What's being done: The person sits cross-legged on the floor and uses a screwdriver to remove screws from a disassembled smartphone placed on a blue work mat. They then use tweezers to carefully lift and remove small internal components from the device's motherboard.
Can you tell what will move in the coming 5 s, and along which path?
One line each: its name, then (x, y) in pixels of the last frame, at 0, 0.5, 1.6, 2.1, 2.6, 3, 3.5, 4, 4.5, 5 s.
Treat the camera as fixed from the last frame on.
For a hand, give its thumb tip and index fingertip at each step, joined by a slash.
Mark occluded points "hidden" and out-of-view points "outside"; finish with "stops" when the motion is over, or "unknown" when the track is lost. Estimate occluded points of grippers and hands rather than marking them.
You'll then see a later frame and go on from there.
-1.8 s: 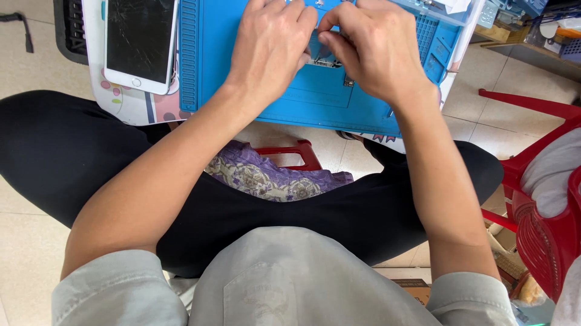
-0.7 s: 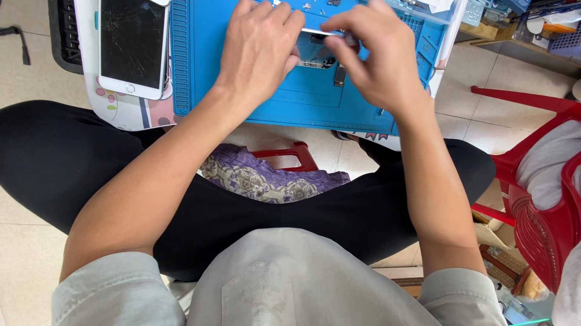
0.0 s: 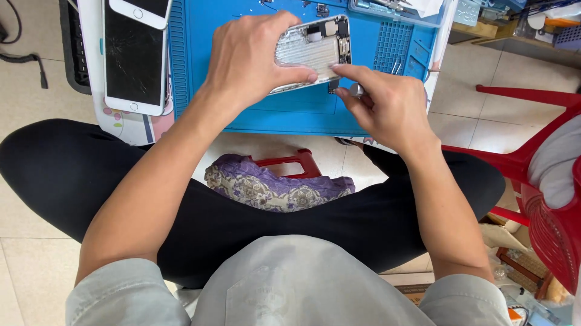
opened silver phone housing: (296, 54) (293, 68) (288, 77) (279, 71) stops
silver precision screwdriver: (356, 90) (323, 104) (388, 71) (458, 81) (520, 39) (511, 18) (505, 44) outside outside outside
curved metal tweezers: (396, 69) (396, 69) (396, 69) (396, 69) (396, 69) (396, 69) (396, 69) (396, 69) (396, 69) (390, 87)
left hand: (318, 77)/(294, 27) (315, 77)/(287, 44) (301, 61)/(286, 47) (330, 90)/(314, 87) (297, 209)/(307, 172) (279, 202)/(299, 177) (293, 195)/(296, 184) (299, 144)/(310, 128) (255, 112)/(264, 50) (254, 97)/(271, 45)
right hand: (341, 89)/(337, 69) (327, 102)/(311, 97) (372, 66)/(375, 71) (445, 65)/(424, 62) (562, 27)/(517, 19) outside/(491, 10) (519, 24)/(498, 29) outside (425, 4)/outside (397, 77)/(406, 90)

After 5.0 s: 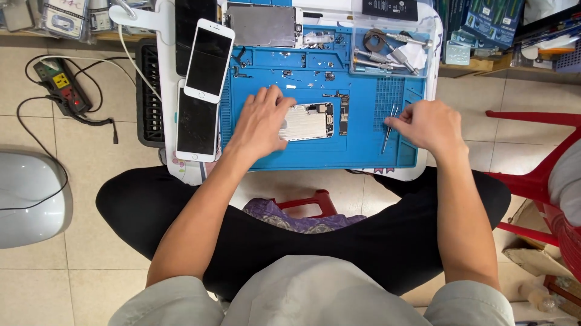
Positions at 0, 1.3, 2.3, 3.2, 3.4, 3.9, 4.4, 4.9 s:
curved metal tweezers: (389, 129) (376, 90) (307, 57) (315, 60) (314, 62) (308, 61) (336, 89) (353, 110)
left hand: (279, 144)/(291, 105) (281, 142)/(290, 103) (281, 142)/(285, 112) (295, 114)/(290, 95) (295, 112)/(293, 97) (290, 114)/(287, 100) (304, 102)/(304, 85) (309, 116)/(316, 105)
right hand: (393, 121)/(403, 129) (372, 79)/(362, 84) (314, 62)/(308, 56) (319, 65)/(312, 57) (314, 67)/(314, 59) (312, 64)/(310, 62) (342, 91)/(337, 91) (358, 109)/(352, 109)

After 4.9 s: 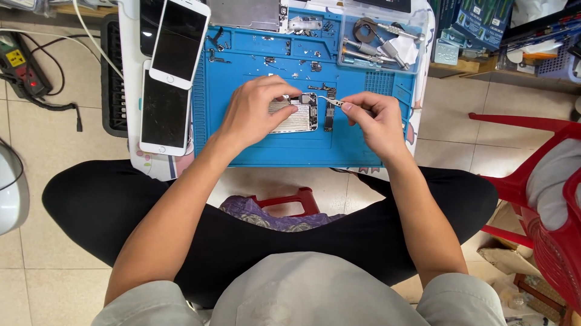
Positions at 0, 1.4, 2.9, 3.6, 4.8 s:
opened silver phone housing: (290, 116) (289, 106) (292, 102) stops
curved metal tweezers: (340, 104) (334, 114) (309, 111) (309, 122) (306, 119)
left hand: (292, 108)/(300, 97) (261, 111)/(285, 85) (269, 90)/(286, 88) (270, 89)/(282, 88) (268, 89)/(281, 90)
right hand: (345, 103)/(338, 103) (329, 112)/(324, 119) (313, 111)/(310, 112) (312, 123)/(314, 123) (310, 120)/(313, 121)

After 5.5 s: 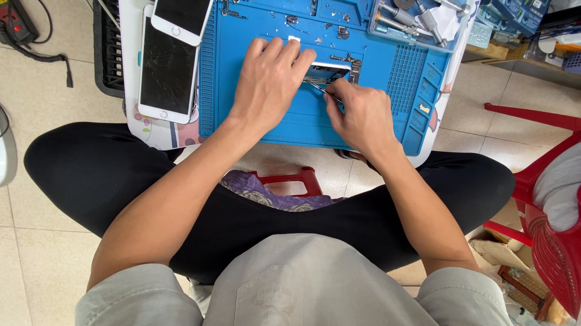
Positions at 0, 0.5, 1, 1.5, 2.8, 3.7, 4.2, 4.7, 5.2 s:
curved metal tweezers: (326, 92) (327, 93) (327, 92) (326, 92) (392, 75) outside outside stops
left hand: (285, 58)/(302, 56) (287, 57)/(302, 55) (275, 67)/(300, 61) (275, 68)/(300, 61) (294, 65)/(298, 55) (301, 65)/(293, 64) (304, 64)/(295, 61) (301, 66)/(292, 64) (304, 70)/(293, 62)
right hand: (330, 95)/(333, 96) (330, 95)/(332, 94) (330, 94)/(333, 95) (330, 93)/(332, 94) (406, 119)/(381, 47) outside stops

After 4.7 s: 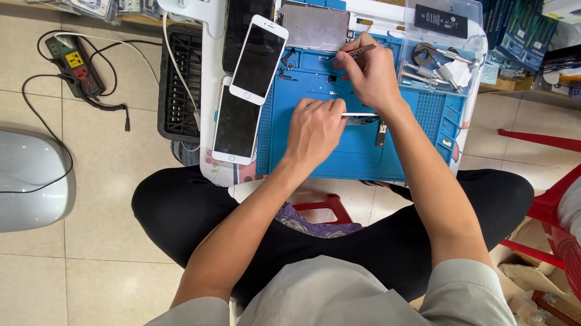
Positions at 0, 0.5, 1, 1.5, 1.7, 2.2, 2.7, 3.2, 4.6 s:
opened silver phone housing: (352, 119) (353, 118) (357, 122) (365, 123) stops
curved metal tweezers: (352, 53) (352, 52) (395, 66) (410, 104) (407, 101) (394, 106) (402, 110) (379, 132) (387, 116)
left hand: (345, 115)/(338, 115) (347, 118)/(339, 113) (353, 105)/(355, 85) (360, 107)/(367, 103) (361, 109)/(366, 110) (362, 111)/(367, 116) (363, 111)/(366, 115) (362, 111)/(367, 114) (365, 109)/(365, 108)
right hand: (340, 53)/(342, 55) (338, 53)/(342, 56) (385, 69)/(384, 72) (414, 106)/(410, 109) (408, 104)/(403, 107) (398, 109)/(394, 110) (404, 115)/(402, 114) (384, 130)/(382, 132) (393, 125)/(395, 122)

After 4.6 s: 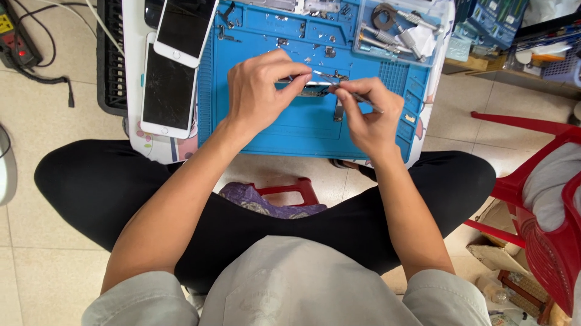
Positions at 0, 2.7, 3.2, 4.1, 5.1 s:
opened silver phone housing: (309, 89) hidden (292, 93) (295, 95) (297, 96)
curved metal tweezers: (348, 90) (386, 119) stops
right hand: (339, 90)/(342, 88) (311, 165)/(317, 165) (303, 162)/(313, 167) (305, 160)/(316, 159) (308, 166)/(309, 160)

